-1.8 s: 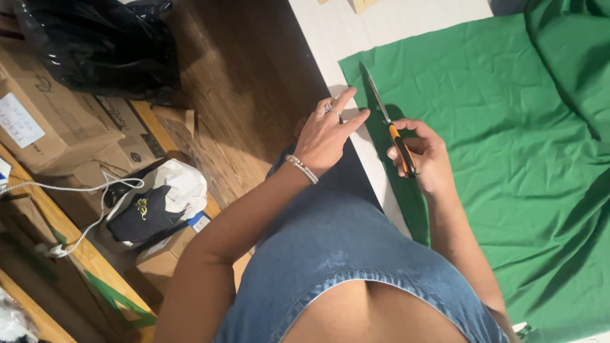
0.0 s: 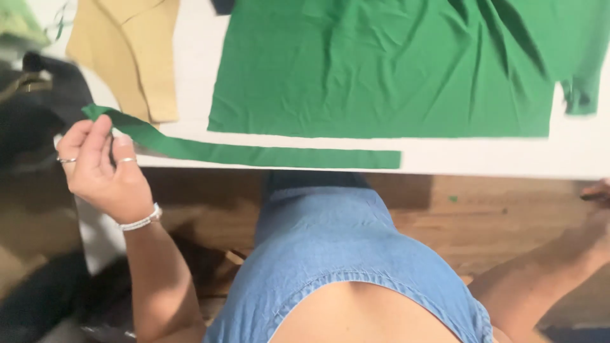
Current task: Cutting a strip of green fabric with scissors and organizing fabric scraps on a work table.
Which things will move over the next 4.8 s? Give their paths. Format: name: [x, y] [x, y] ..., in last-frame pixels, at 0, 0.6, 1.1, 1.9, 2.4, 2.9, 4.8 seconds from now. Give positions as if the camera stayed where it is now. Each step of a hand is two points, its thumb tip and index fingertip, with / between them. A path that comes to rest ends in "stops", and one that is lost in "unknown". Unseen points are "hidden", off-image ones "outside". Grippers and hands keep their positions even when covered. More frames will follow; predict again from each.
orange-handled scissors: hidden [596, 167] outside hidden hidden hidden hidden
narrow green fabric strip: [234, 154] [256, 158] [365, 167] [251, 198] [150, 108] [224, 88] outside
large green fabric sheet: [391, 62] [391, 62] [391, 62] outside outside [568, 6] outside
left hand: [120, 140]/[108, 123] [182, 136]/[182, 116] [471, 136]/[499, 105] [237, 224]/[248, 185] [147, 90]/[164, 102] [221, 56]/[234, 68] outside

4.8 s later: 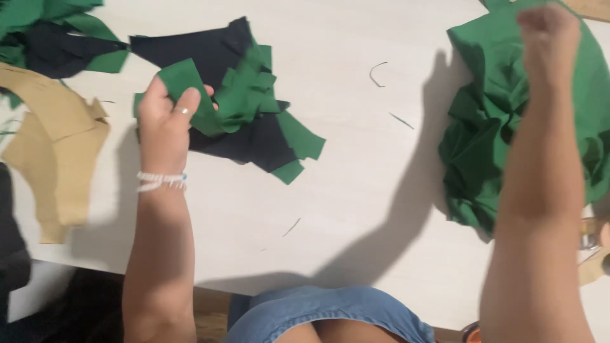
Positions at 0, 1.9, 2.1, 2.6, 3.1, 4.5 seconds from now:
narrow green fabric strip: [186, 88] outside outside outside hidden hidden
large green fabric sheet: [500, 129] hidden outside [8, 16] outside hidden
stack of navy and green cut fabric pieces: [238, 105] [238, 105] [238, 105] [238, 105] [238, 105] [324, 159]
left hand: [195, 92]/[192, 83] outside outside outside outside [302, 178]/[289, 152]
right hand: [527, 33]/[519, 18] [326, 78]/[318, 44] [230, 51]/[216, 15] [87, 47]/[66, 6] [117, 158]/[131, 129] [482, 298]/[497, 289]

